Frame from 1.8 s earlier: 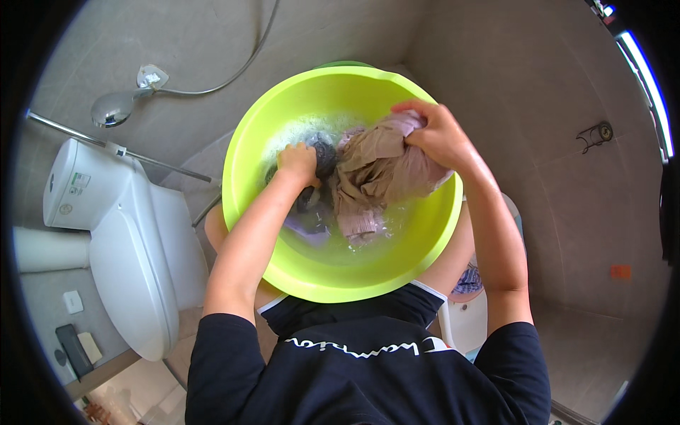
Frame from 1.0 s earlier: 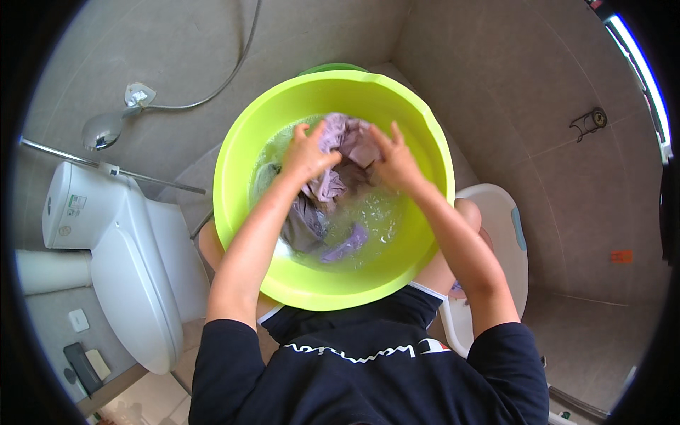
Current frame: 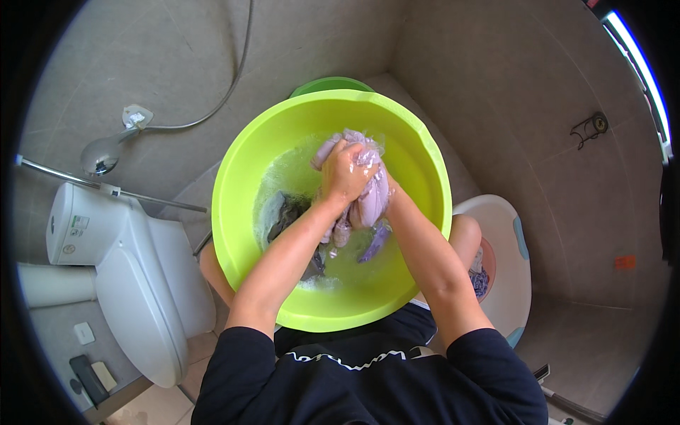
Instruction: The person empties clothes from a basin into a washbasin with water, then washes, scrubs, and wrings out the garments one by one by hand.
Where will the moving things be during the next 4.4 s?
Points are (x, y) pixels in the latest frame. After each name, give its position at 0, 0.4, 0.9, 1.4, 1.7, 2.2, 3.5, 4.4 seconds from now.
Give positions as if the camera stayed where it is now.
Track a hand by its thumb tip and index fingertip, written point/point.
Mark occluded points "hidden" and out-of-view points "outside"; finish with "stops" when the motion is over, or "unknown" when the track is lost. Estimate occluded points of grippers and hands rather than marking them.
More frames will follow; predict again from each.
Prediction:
pale pink garment: (357, 186) (339, 168) (339, 178) (354, 176) (339, 174) (331, 180) (333, 133) (323, 183)
left hand: (373, 161)/(363, 145) (322, 180)/(318, 136) (334, 190)/(330, 161) (371, 165)/(354, 143) (318, 172)/(301, 142) (337, 227)/(332, 200) (349, 161)/(314, 127) (326, 205)/(318, 172)
right hand: (361, 143)/(340, 148) (363, 173)/(368, 140) (361, 189)/(362, 178) (364, 142)/(345, 146) (358, 135)/(355, 145) (326, 173)/(336, 157) (313, 78)/(305, 58) (346, 190)/(336, 160)

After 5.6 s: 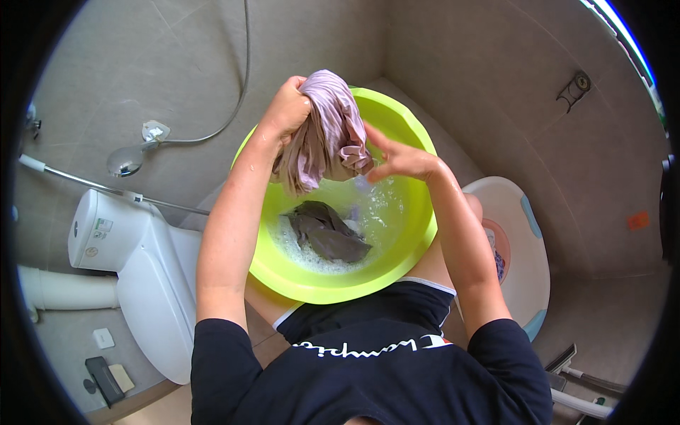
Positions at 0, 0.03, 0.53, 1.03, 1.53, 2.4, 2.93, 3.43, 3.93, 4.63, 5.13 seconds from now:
pale pink garment: (324, 133) (323, 130) (339, 160) (347, 158) (351, 163) (339, 179) (342, 176) (333, 178) (351, 122) (333, 120) (339, 127)
left hand: (323, 87)/(322, 80) (323, 85)/(321, 77) (329, 94)/(338, 94) (348, 115)/(339, 92) (342, 112)/(325, 100) (352, 120)/(345, 114) (342, 102)/(356, 96) (346, 108)/(341, 110) (353, 148)/(314, 101) (354, 152)/(332, 117) (358, 152)/(340, 129)
right hand: (368, 167)/(364, 116) (364, 164)/(366, 109) (325, 150)/(348, 100) (352, 133)/(342, 125) (342, 131)/(330, 135) (321, 149)/(318, 139) (332, 142)/(322, 150) (317, 147)/(314, 143) (337, 109)/(336, 104) (310, 124)/(322, 109) (316, 120)/(320, 106)

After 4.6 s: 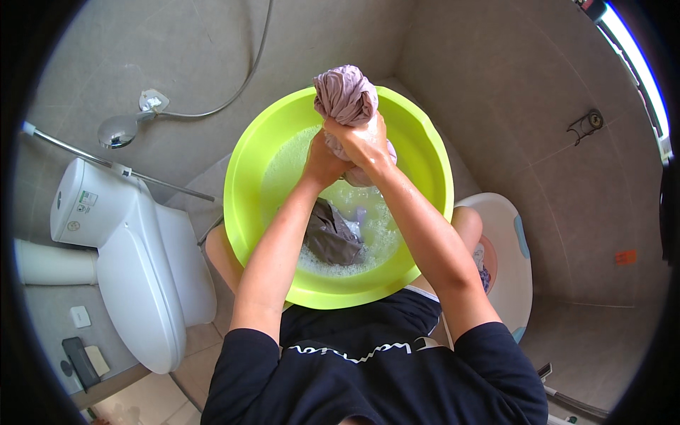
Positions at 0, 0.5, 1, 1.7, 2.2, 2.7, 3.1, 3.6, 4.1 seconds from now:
pale pink garment: (351, 117) (355, 124) (358, 113) (371, 105) (364, 108) (365, 112) (369, 112) (334, 120) (311, 143)
left hand: (367, 153)/(348, 113) (370, 154)/(354, 126) (365, 147)/(326, 101) (379, 163)/(327, 100) (381, 165)/(355, 116) (372, 164)/(355, 110) (327, 124)/(313, 116) (307, 119)/(331, 110) (321, 127)/(347, 117)
right hand: (327, 117)/(340, 103) (335, 114)/(339, 99) (332, 129)/(340, 103) (345, 118)/(350, 108) (344, 116)/(347, 109) (349, 112)/(347, 104) (371, 99)/(369, 98) (321, 137)/(335, 120) (320, 156)/(330, 129)

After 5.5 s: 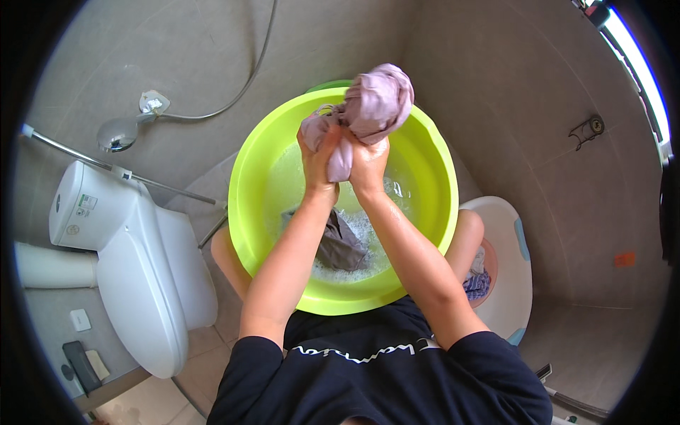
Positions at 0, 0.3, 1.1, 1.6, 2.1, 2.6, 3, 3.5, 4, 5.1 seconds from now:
pale pink garment: (359, 117) (307, 146) (356, 114) (559, 195) (486, 258) stops
dark grey underwear: (340, 243) (340, 243) (340, 243) (340, 243) (340, 243) (337, 245) (308, 213) (319, 173) (318, 177) (318, 188)
small purple cloth: (377, 170) (377, 170) (377, 170) (377, 170) (377, 170) (377, 170) (352, 225) (344, 216) (373, 176) (383, 169)
left hand: (335, 125)/(316, 113) (322, 136)/(333, 116) (320, 128)/(350, 115) (370, 166)/(369, 164) (365, 180)/(358, 174) (342, 235)/(331, 217) (322, 177)/(316, 177) (308, 121)/(306, 127) (351, 184)/(344, 151) (386, 161)/(377, 160)
right hand: (343, 129)/(353, 115) (321, 159)/(327, 128) (347, 133)/(356, 107) (550, 190)/(558, 185) (503, 220)/(515, 211) (363, 221)/(365, 192) (358, 242)/(359, 236) (349, 219)/(349, 203) (380, 168)/(377, 161) (374, 148)/(368, 161)

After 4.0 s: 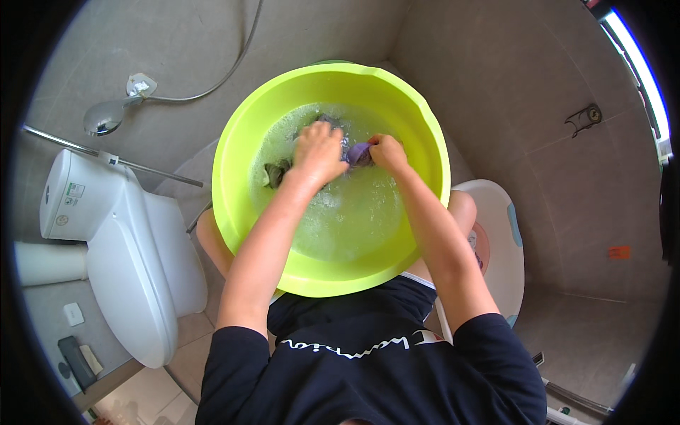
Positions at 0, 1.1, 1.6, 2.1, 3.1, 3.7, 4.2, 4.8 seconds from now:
dark grey underwear: (303, 154) (302, 166) (302, 166) (302, 166) (302, 166) (302, 166) (324, 165) (321, 159)
small purple cloth: (360, 154) (371, 146) (354, 156) (371, 138) (345, 121) (431, 106) (474, 242) (474, 242)
left hand: (338, 162)/(330, 129) (374, 139)/(365, 138) (346, 166)/(345, 162) (361, 122)/(353, 117) (336, 107)/(329, 94) (341, 116)/(325, 107) (303, 173)/(313, 148) (312, 162)/(307, 132)
right hand: (368, 147)/(365, 140) (361, 126)/(355, 140) (362, 148)/(363, 142) (364, 117)/(349, 119) (341, 106)/(329, 115) (432, 80)/(424, 78) (495, 196)/(504, 190) (338, 154)/(342, 126)

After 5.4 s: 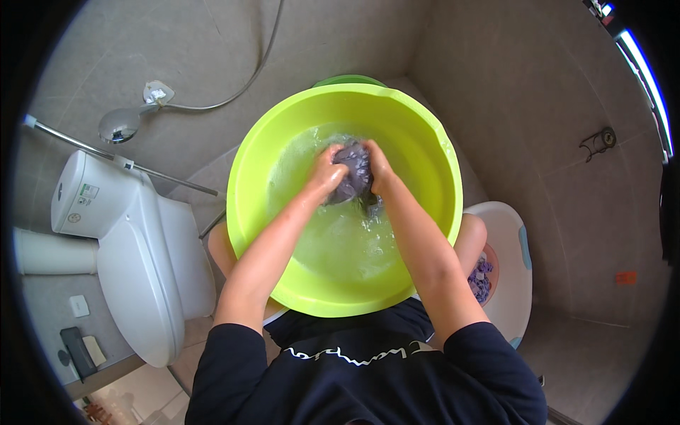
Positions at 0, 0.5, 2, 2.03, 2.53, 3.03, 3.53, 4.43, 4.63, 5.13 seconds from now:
dark grey underwear: (352, 174) (358, 186) (345, 165) (345, 167) (344, 196) (346, 201) (365, 184) (343, 195) (345, 179) (344, 173)
left hand: (353, 171)/(348, 150) (362, 156)/(358, 153) (291, 125)/(291, 112) (294, 128)/(293, 115) (339, 218)/(343, 197) (340, 209)/(364, 191) (323, 206)/(316, 190) (319, 196)/(311, 179) (330, 183)/(320, 164) (379, 171)/(362, 155)
right hand: (364, 134)/(349, 146) (363, 143)/(353, 150) (427, 111)/(425, 111) (428, 112)/(425, 112) (361, 212)/(364, 185) (347, 171)/(356, 162) (422, 108)/(420, 103) (362, 194)/(360, 170) (362, 157)/(374, 151) (362, 125)/(340, 136)

